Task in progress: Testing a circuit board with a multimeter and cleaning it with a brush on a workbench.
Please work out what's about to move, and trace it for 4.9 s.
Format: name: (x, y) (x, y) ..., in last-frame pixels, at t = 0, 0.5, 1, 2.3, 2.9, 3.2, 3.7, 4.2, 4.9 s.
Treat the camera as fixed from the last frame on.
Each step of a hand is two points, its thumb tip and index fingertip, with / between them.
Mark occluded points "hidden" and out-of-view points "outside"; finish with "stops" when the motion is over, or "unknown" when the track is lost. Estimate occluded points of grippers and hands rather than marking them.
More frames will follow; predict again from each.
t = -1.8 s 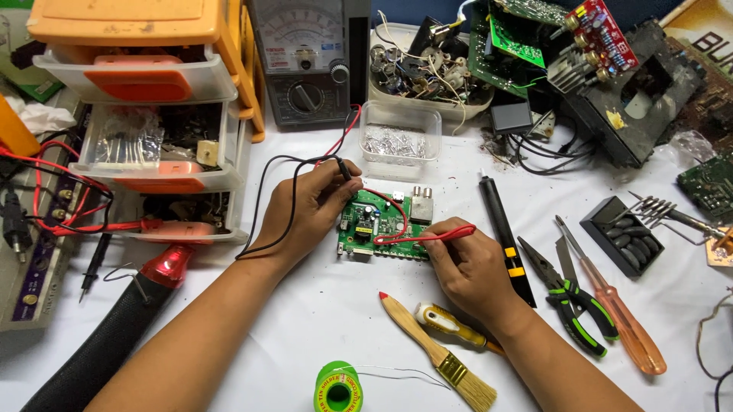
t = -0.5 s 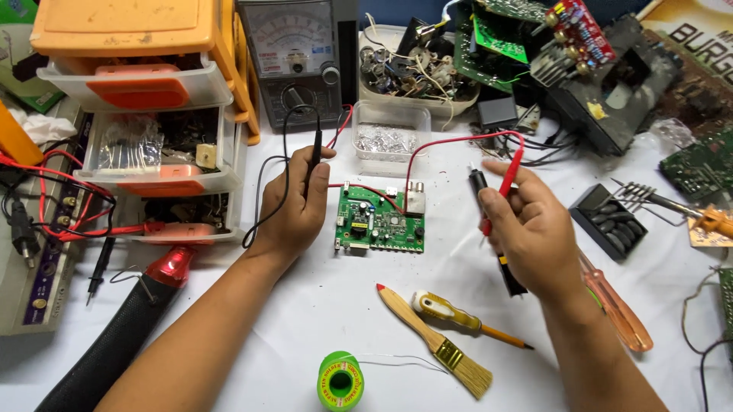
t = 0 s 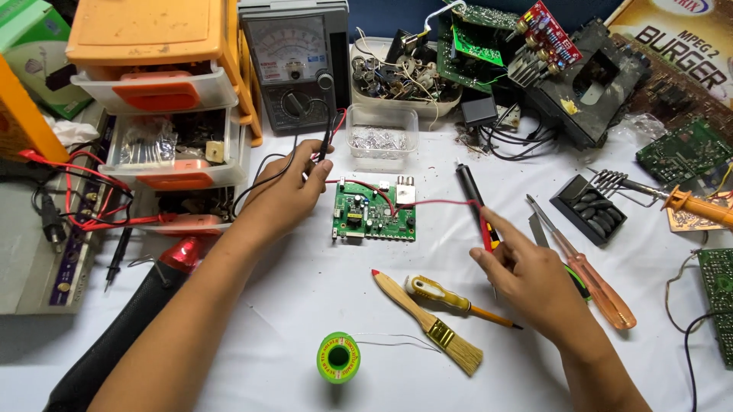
green circuit board with metal connectors: (374, 212) (374, 212) (379, 209) (307, 258) (364, 170) (365, 170) (364, 172) (347, 167) (342, 166)
wooden brush with red tip: (428, 323) (428, 323) (428, 323) (428, 323) (428, 323) (424, 318) (475, 308) (415, 211) (397, 197)
red multimeter probe: (486, 232) (473, 256) (477, 262) (447, 250) stops
black multimeter probe: (322, 150) (300, 223) hidden hidden (293, 241) stops
left hand: (324, 161)/(327, 149) (298, 240)/(292, 221) (357, 246)/(368, 216) (314, 216)/(296, 244) (331, 166)/(351, 158) (335, 174)/(353, 165) (334, 178)/(352, 175) (325, 180)/(338, 169) (317, 179)/(328, 168)
right hand: (478, 254)/(485, 210) (476, 269)/(474, 247) (489, 300)/(488, 281) (489, 287)/(487, 270) (539, 286)/(531, 279) (432, 352)/(440, 318) (475, 329)/(472, 327) (374, 216)/(374, 202) (366, 199)/(363, 194)

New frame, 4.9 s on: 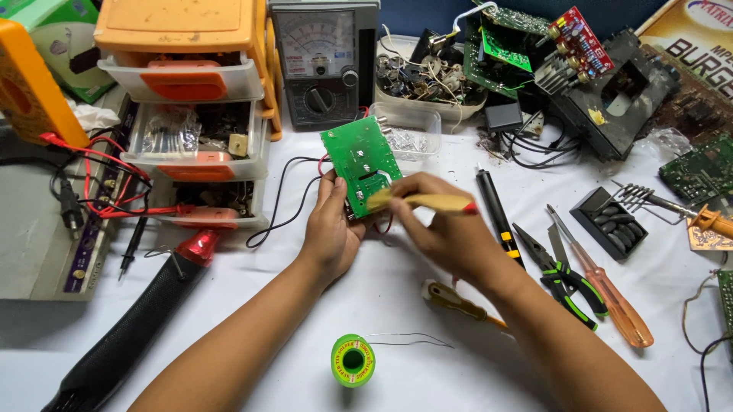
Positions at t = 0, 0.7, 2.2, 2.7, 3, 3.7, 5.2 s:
green circuit board with metal connectors: (362, 166) (381, 173) (389, 176) (391, 182) (379, 182) (382, 168) (373, 167)
wooden brush with red tip: (421, 201) (461, 188) (428, 294) (497, 159) (438, 157) (411, 171) (436, 226)
left hand: (338, 178)/(349, 167) (353, 182)/(366, 173) (362, 184)/(373, 174) (362, 188)/(364, 164) (378, 201)/(367, 166) (366, 200)/(371, 169) (343, 181)/(353, 154)
right hand: (390, 202)/(388, 196) (424, 182)/(428, 178) (387, 274)/(377, 248) (529, 152)/(491, 136) (469, 144)/(433, 131) (437, 151)/(398, 141) (402, 221)/(399, 207)

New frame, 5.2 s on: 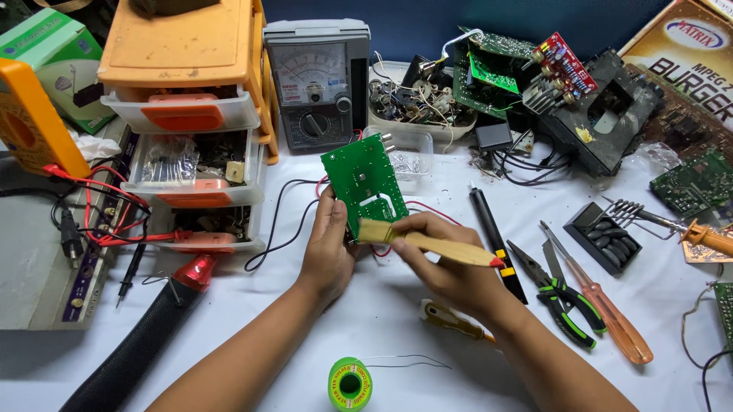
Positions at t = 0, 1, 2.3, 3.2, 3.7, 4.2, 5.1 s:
green circuit board with metal connectors: (365, 187) (377, 193) (383, 199) (390, 206) (393, 206) stops
wooden brush with red tip: (427, 244) (420, 266) (469, 238) (441, 248) (436, 247) (436, 236) (445, 232)
left hand: (336, 201)/(346, 174) (345, 206)/(358, 180) (372, 231)/(365, 185) (379, 245)/(381, 189) (379, 242)/(379, 189) (385, 245)/(386, 190) (384, 243)/(387, 189)
right hand: (394, 240)/(391, 225) (390, 261)/(378, 243) (439, 226)/(435, 211) (408, 242)/(401, 221) (396, 245)/(393, 220) (405, 234)/(396, 207) (411, 227)/(407, 202)

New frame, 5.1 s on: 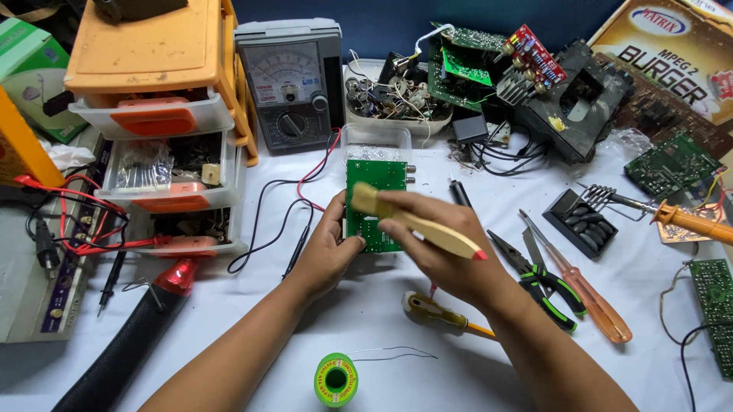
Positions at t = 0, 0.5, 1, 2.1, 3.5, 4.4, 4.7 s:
green circuit board with metal connectors: (377, 205) (372, 205) (369, 203) (364, 196) (362, 196) (358, 193) (356, 191)
wooden brush with red tip: (418, 224) (411, 234) (419, 224) (440, 220) (498, 200) (572, 237) (630, 296)
left hand: (364, 240)/(365, 186) (365, 241)/(362, 185) (362, 243)/(361, 187) (357, 236)/(349, 182) (353, 231)/(348, 179) (352, 228)/(344, 182) (351, 221)/(340, 180)
right hand: (385, 221)/(380, 196) (378, 238)/(371, 214) (393, 218)/(386, 198) (412, 219)/(405, 207) (457, 193)/(462, 182) (508, 235)/(513, 241) (606, 283)/(577, 280)

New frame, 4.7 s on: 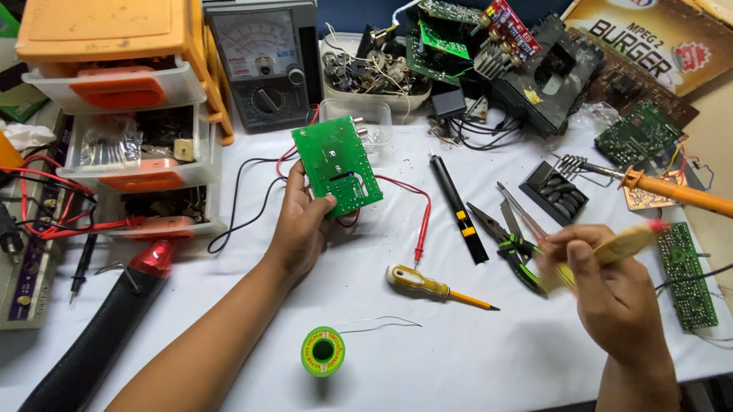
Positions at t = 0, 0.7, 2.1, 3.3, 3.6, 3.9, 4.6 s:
green circuit board with metal connectors: (337, 167) (336, 162) (246, 89) (349, 169) (369, 179) (370, 195) (371, 200)
wooden brush with red tip: (600, 254) (511, 337) (499, 339) stops
left hand: (333, 197)/(320, 156) (323, 189)/(318, 155) (279, 134)/(211, 93) (366, 211)/(346, 177) (322, 173)/(336, 180) (335, 191)/(324, 209) (314, 178)/(316, 136)
right hand: (578, 243)/(552, 244) (500, 347)/(478, 318) (270, 216)/(265, 219) (394, 178)/(390, 164) (409, 179)/(408, 167) (405, 193)/(401, 181) (498, 198)/(502, 228)

